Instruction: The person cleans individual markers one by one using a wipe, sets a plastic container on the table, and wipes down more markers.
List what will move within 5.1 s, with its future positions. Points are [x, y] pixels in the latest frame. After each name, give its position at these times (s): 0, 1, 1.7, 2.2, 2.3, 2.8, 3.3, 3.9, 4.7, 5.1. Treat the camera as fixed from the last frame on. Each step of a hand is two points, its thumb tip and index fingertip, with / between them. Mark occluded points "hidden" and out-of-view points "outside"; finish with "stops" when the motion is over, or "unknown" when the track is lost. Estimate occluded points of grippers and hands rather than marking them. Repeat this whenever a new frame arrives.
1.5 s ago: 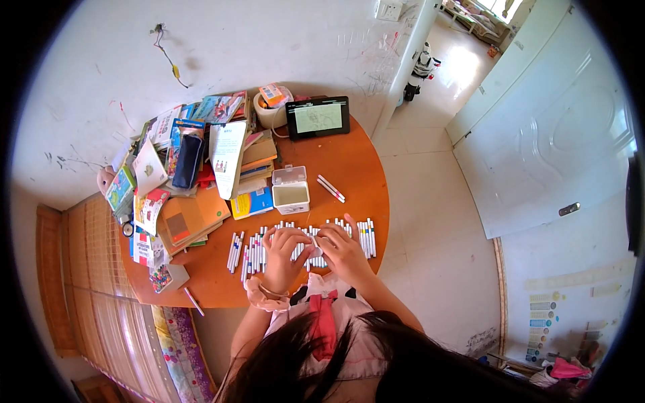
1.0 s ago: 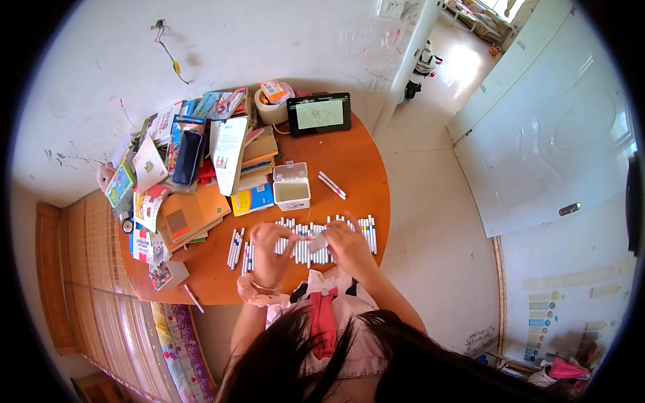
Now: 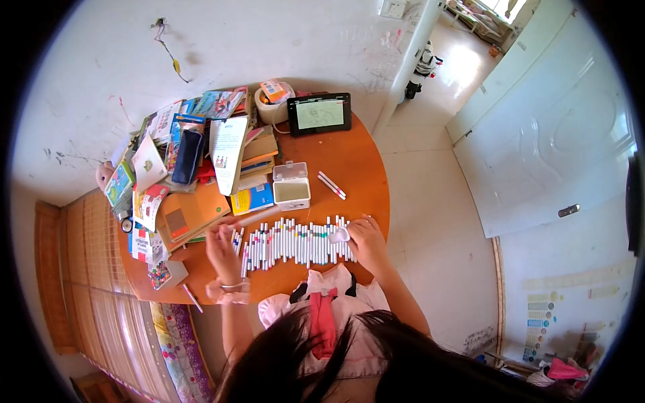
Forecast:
white wet wipe: [339, 236] [354, 213] [338, 197] [345, 206] [350, 209] [338, 249] [326, 236] [326, 241] [319, 251] [315, 247]
white marker with pink band: [252, 219] [229, 249] stops
white marker with red band: [330, 187] [330, 187] [329, 183] [334, 191] [339, 192] [319, 241] [318, 230] [314, 243] stops
left hand: [225, 224]/[230, 225] [223, 249]/[220, 240] [230, 239]/[229, 233] [237, 244]/[230, 234] [237, 242]/[229, 232] [311, 252]/[309, 237] [324, 253]/[319, 250] [327, 260]/[321, 259] [316, 250]/[310, 248] [309, 245]/[303, 253]
right hand: [347, 235]/[347, 230] [351, 212]/[352, 207] [335, 195]/[341, 193] [342, 201]/[347, 200] [346, 205]/[351, 204] [335, 248]/[333, 239] [362, 226]/[332, 218] [328, 240]/[320, 233] [328, 249]/[324, 242] [324, 246]/[319, 239]

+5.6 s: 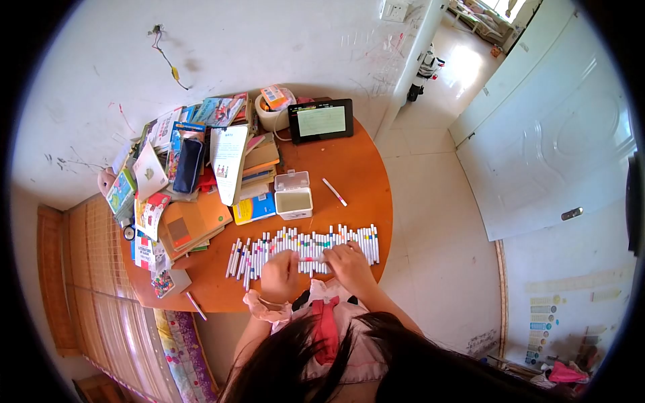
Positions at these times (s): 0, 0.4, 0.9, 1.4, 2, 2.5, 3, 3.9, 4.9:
white wet wipe: [326, 258] [320, 266] [316, 265] [307, 268] [315, 265] [317, 264] [324, 259] [322, 251] [311, 259]
white marker with red band: [310, 260] [309, 261] [310, 266] [304, 265] [298, 264] [301, 265] [306, 261] [305, 253] [304, 271]
left hand: [297, 253]/[295, 261] [301, 255]/[297, 263] [303, 258]/[298, 267] [296, 259]/[293, 270] [280, 249]/[282, 265] [286, 252]/[285, 266] [288, 251]/[284, 264] [295, 250]/[295, 244] [308, 257]/[303, 252]
right hand: [327, 262]/[325, 254] [324, 272]/[325, 260] [326, 267]/[322, 258] [315, 270]/[309, 263] [322, 269]/[319, 259] [319, 267]/[319, 257] [325, 262]/[326, 255] [324, 253]/[326, 246] [314, 261]/[313, 252]

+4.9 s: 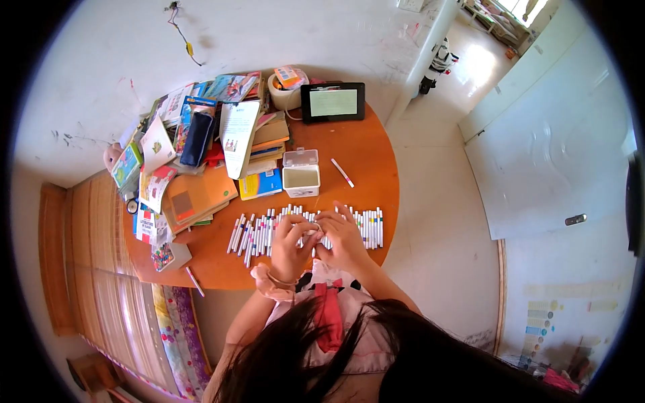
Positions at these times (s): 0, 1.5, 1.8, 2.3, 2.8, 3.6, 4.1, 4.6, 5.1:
white wet wipe: [316, 232] [349, 189] [359, 187] [344, 233] [338, 230] [330, 238] [331, 241] [327, 240] [326, 242]
white marker with red band: [311, 233] [231, 231] stops
white marker with light pink band: [343, 172] [342, 173] [347, 174] [325, 242] [322, 236] [317, 244] stops
left hand: [314, 228]/[309, 223] [231, 231]/[226, 226] [242, 237]/[230, 226] [323, 245]/[320, 231] [323, 239]/[320, 229] [324, 246]/[320, 239] [322, 247]/[325, 239] [329, 242]/[329, 232] [322, 240]/[318, 234]
right hand: [319, 234]/[319, 224] [348, 189]/[356, 180] [358, 184]/[364, 178] [344, 233]/[345, 224] [338, 232]/[337, 211] [329, 239]/[321, 224] [332, 243]/[326, 218] [326, 248]/[319, 223] [330, 241]/[325, 227]

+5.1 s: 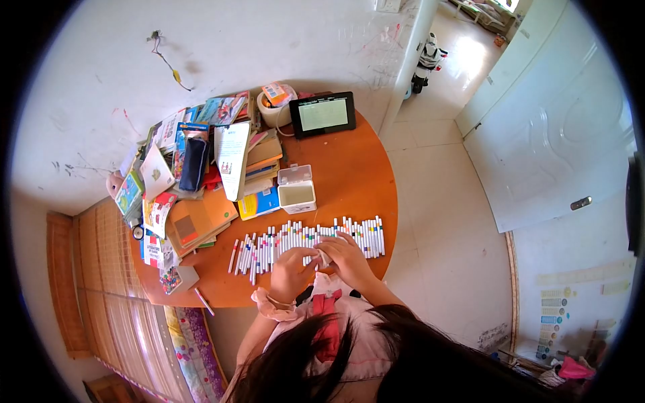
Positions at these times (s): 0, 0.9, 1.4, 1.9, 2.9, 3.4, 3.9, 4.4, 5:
white wet wipe: [322, 258] [313, 254] [314, 258] [311, 257] [317, 243] [319, 249] [324, 246] [325, 252] [327, 259]
left hand: [317, 257]/[313, 251] [313, 254]/[306, 260] [311, 255]/[305, 259] [306, 257]/[303, 263] [311, 251]/[306, 260] [308, 249]/[305, 257] [315, 255]/[308, 262] [326, 260]/[318, 265] [325, 256]/[316, 257]
right hand: [327, 257]/[320, 243] [320, 259]/[314, 248] [322, 262]/[319, 249] [321, 262]/[315, 252] [323, 256]/[319, 250] [329, 249]/[327, 242] [330, 255]/[330, 248] stops

